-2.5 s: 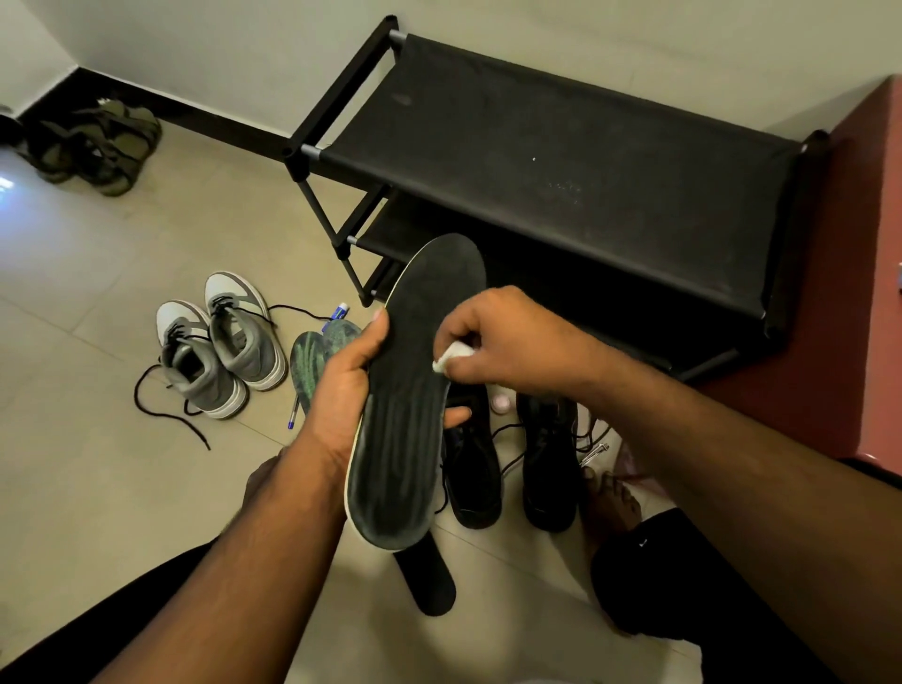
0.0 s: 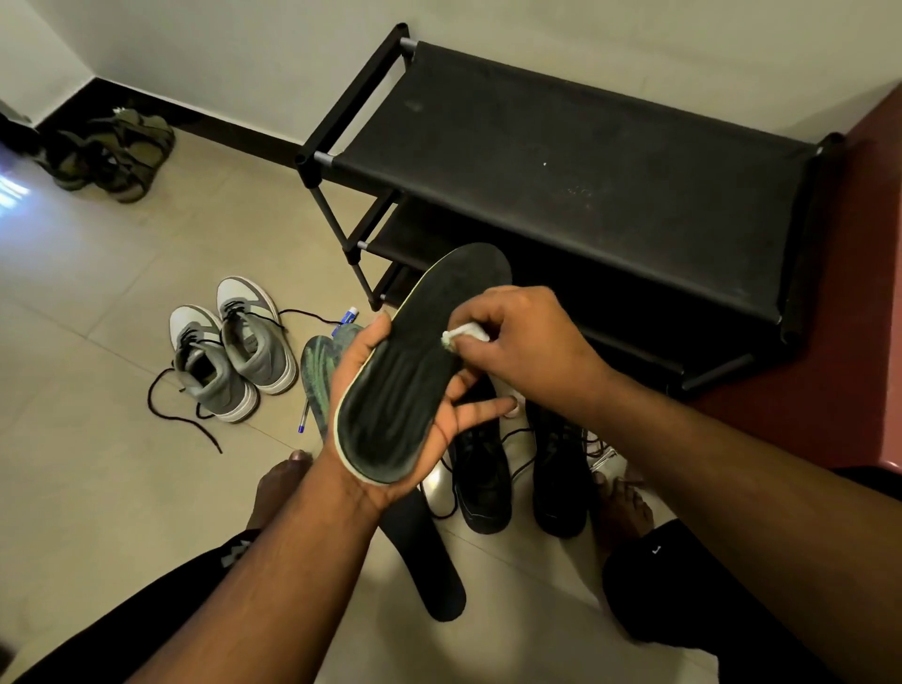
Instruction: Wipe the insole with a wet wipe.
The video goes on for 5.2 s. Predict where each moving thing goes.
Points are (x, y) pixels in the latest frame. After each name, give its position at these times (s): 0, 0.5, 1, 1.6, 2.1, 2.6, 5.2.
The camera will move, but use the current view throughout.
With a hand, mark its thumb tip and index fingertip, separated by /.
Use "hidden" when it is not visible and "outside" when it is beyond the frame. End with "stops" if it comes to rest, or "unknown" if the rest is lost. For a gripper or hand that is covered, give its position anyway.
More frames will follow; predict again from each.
black insole with pale edge: hidden hidden (427, 366) (430, 354) (428, 342) (448, 341) (407, 331)
folded white wet wipe: (464, 336) (454, 347) (457, 353) (446, 365) (412, 410) (409, 399) (446, 372)
right hand: (452, 336)/(445, 337) (443, 348)/(435, 345) (443, 354)/(437, 351) (433, 369)/(425, 366) (398, 413)/(391, 406) (400, 399)/(389, 388) (429, 375)/(428, 376)

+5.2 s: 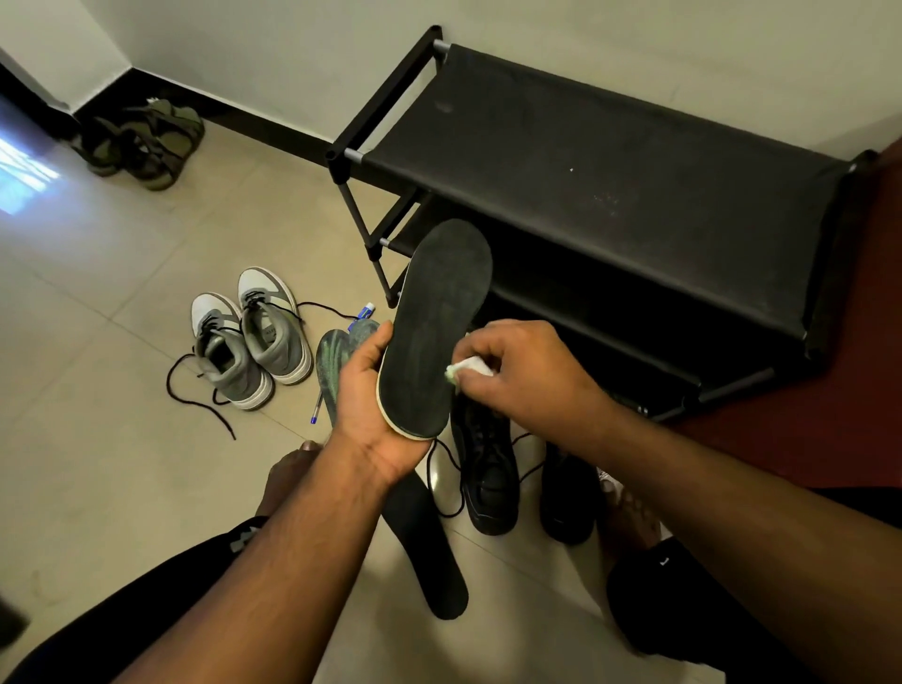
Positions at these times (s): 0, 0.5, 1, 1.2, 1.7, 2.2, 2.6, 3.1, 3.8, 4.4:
black insole with pale edge: (431, 327) (448, 328) (462, 329) (415, 326) (373, 303) (359, 295) (362, 291) (366, 284) (361, 289) (372, 290)
folded white wet wipe: (468, 369) (441, 412) (459, 362) (461, 384) (432, 415) (455, 389) (443, 401) (441, 381) (485, 378) (474, 358)
left hand: (394, 325)/(435, 322) (425, 325)/(470, 334) (432, 346)/(488, 341) (384, 303)/(458, 317) (324, 303)/(422, 301) (308, 304)/(395, 289) (316, 301)/(404, 291) (324, 296)/(416, 288) (321, 291)/(407, 285) (331, 290)/(422, 295)
right hand: (452, 372)/(449, 373) (429, 420)/(420, 408) (450, 369)/(441, 356) (457, 377)/(446, 377) (426, 411)/(414, 407) (456, 378)/(443, 373) (439, 396)/(429, 390) (432, 390)/(425, 375) (467, 387)/(458, 387) (460, 368)/(449, 362)

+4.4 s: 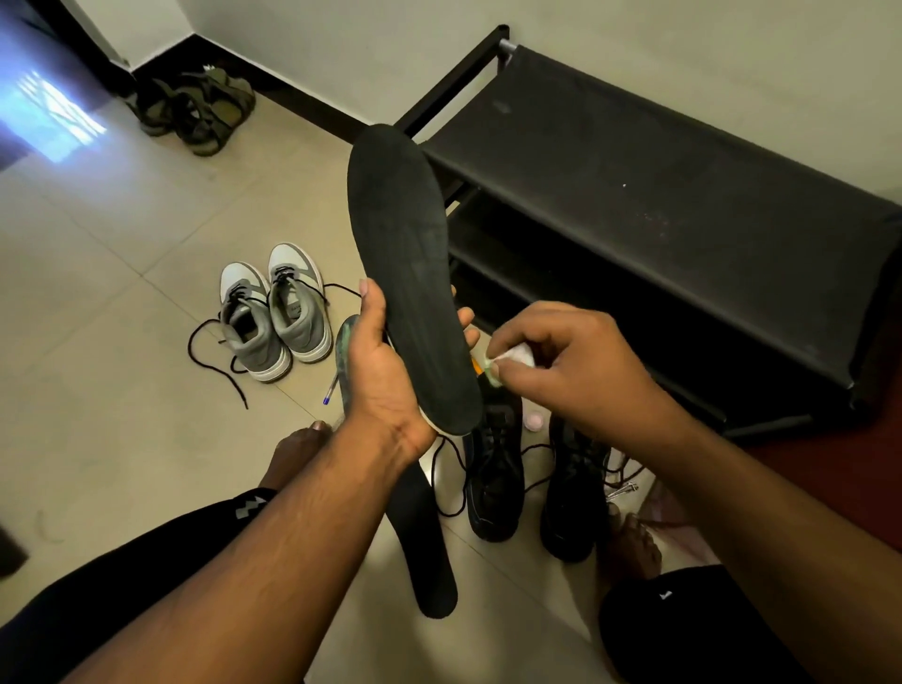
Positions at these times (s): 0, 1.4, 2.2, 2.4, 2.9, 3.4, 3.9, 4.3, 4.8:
black insole with pale edge: (416, 279) (449, 314) (474, 322) (465, 318) (479, 325) (489, 335) (460, 306) (437, 287) (410, 280)
folded white wet wipe: (509, 361) (492, 365) (516, 348) (494, 401) (484, 405) (544, 316) (518, 361) (473, 395) (486, 394)
left hand: (376, 274)/(465, 290) (414, 290)/(495, 315) (446, 299)/(513, 321) (436, 297)/(509, 321) (449, 304)/(518, 332) (450, 305)/(525, 331) (421, 297)/(508, 318) (393, 284)/(493, 311) (373, 273)/(456, 286)
right hand: (493, 370)/(484, 362) (492, 367)/(480, 357) (512, 346)/(497, 337) (490, 403)/(474, 397) (486, 408)/(470, 400) (537, 317)/(527, 311) (502, 358)/(492, 353) (461, 397)/(453, 386) (473, 393)/(473, 384)

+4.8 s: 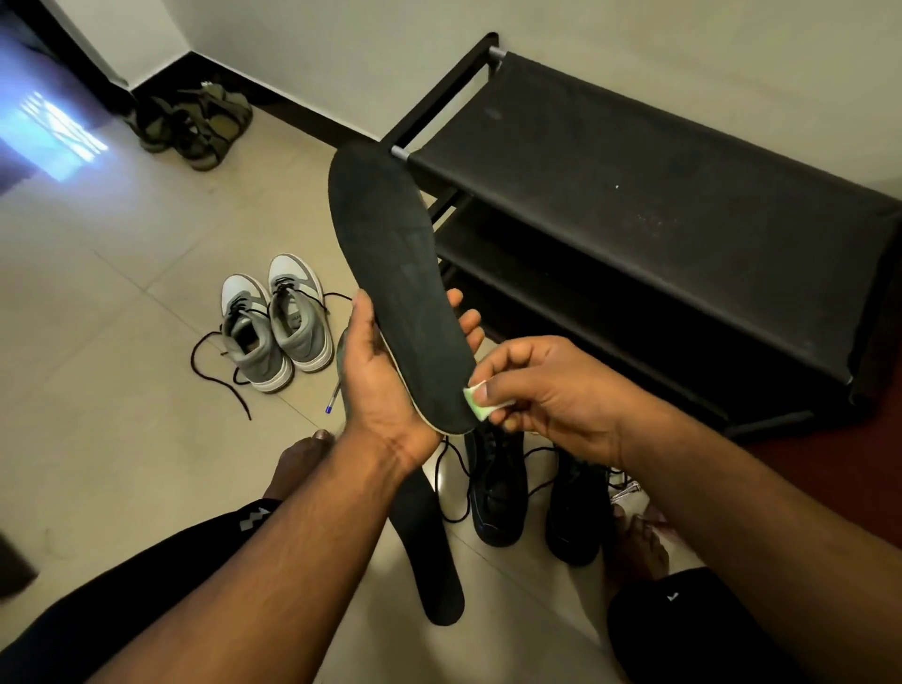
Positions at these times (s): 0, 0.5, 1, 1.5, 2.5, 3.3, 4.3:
black insole with pale edge: (404, 289) (392, 317) (404, 323) (408, 316) (410, 309) (426, 348) (432, 360)
folded white wet wipe: (482, 401) (455, 415) (489, 364) (491, 362) (515, 359) (467, 405) (493, 368)
left hand: (366, 284)/(451, 293) (324, 279)/(450, 290) (333, 284)/(454, 291) (347, 277)/(465, 295) (347, 289)/(452, 287) (340, 267)/(443, 269) (348, 275)/(456, 284)
right hand: (470, 400)/(469, 391) (446, 419)/(441, 408) (476, 368)/(475, 354) (478, 364)/(474, 352) (504, 360)/(494, 354) (453, 416)/(450, 400) (481, 375)/(477, 366)

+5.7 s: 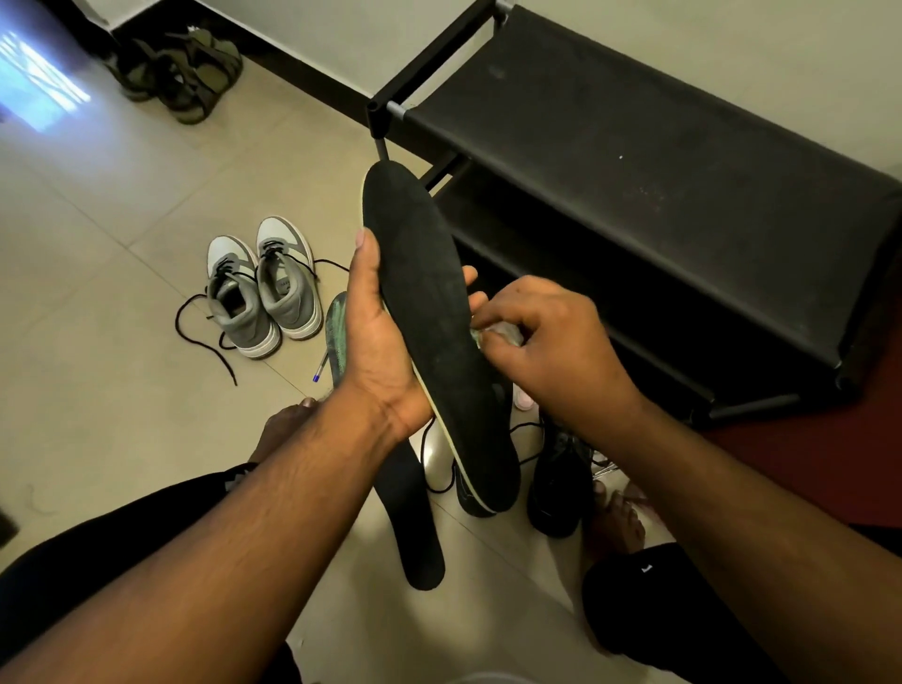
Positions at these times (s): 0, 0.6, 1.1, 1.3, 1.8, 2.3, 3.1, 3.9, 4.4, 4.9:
black insole with pale edge: (437, 334) (438, 328) (449, 332) (449, 336) (455, 343) (462, 352) (470, 368) (466, 358) (476, 380) (484, 400)
folded white wet wipe: (495, 336) (463, 347) (456, 356) (504, 327) (510, 323) (518, 319) (470, 342) (487, 327) (509, 324) (483, 335)
left hand: (372, 230)/(468, 255) (384, 226)/(479, 261) (403, 231)/(491, 276) (393, 230)/(482, 258) (405, 236)/(487, 261) (412, 247)/(502, 273) (433, 253)/(508, 281) (431, 250)/(507, 272) (425, 259)/(522, 281) (443, 273)/(519, 291)
right hand: (479, 330)/(471, 320) (454, 347)/(446, 338) (445, 359)/(442, 341) (490, 332)/(485, 321) (493, 325)/(490, 318) (502, 322)/(496, 316) (456, 341)/(455, 332) (475, 323)/(474, 315) (497, 316)/(491, 316) (469, 329)/(467, 324)

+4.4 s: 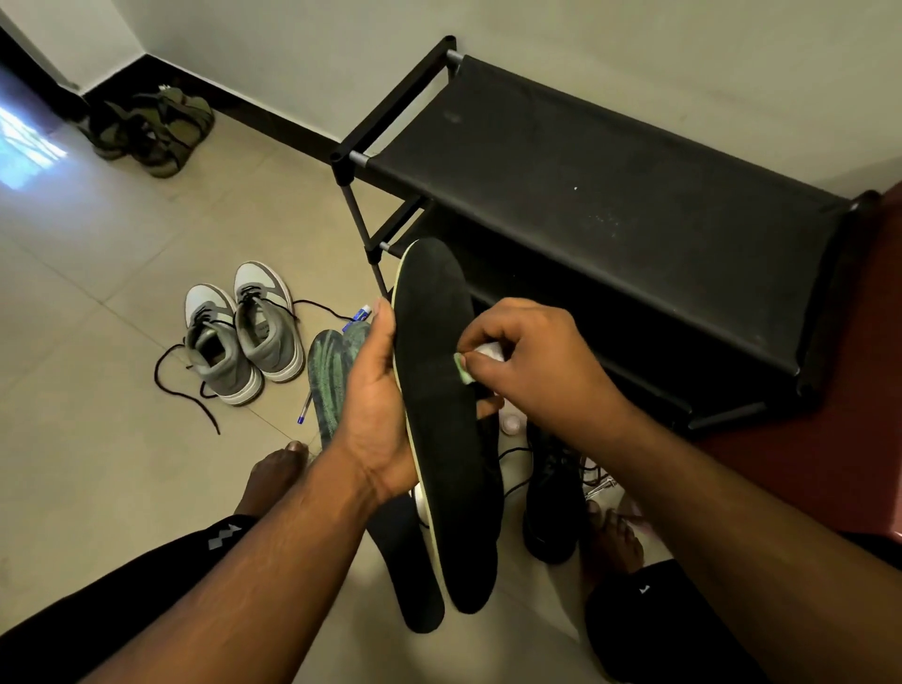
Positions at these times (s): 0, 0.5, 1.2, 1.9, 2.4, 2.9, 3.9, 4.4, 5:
black insole with pale edge: (445, 420) (454, 440) (462, 453) (458, 449) (445, 496) (455, 495) (455, 490) (444, 476) (453, 486)
folded white wet wipe: (475, 361) (448, 375) (479, 355) (497, 337) (518, 315) (450, 385) (495, 316) (467, 360) (459, 369)
left hand: (387, 305)/(483, 320) (404, 318)/(479, 330) (400, 305)/(495, 329) (396, 306)/(482, 325) (448, 324)/(520, 378) (420, 317)/(510, 368) (448, 321)/(514, 368) (414, 312)/(497, 354) (437, 318)/(511, 360)
right hand: (463, 354)/(457, 355) (434, 371)/(432, 366) (469, 349)/(459, 348) (495, 326)/(487, 326) (508, 316)/(502, 311) (446, 379)/(436, 371) (483, 309)/(484, 302) (456, 351)/(456, 346) (451, 365)/(449, 362)

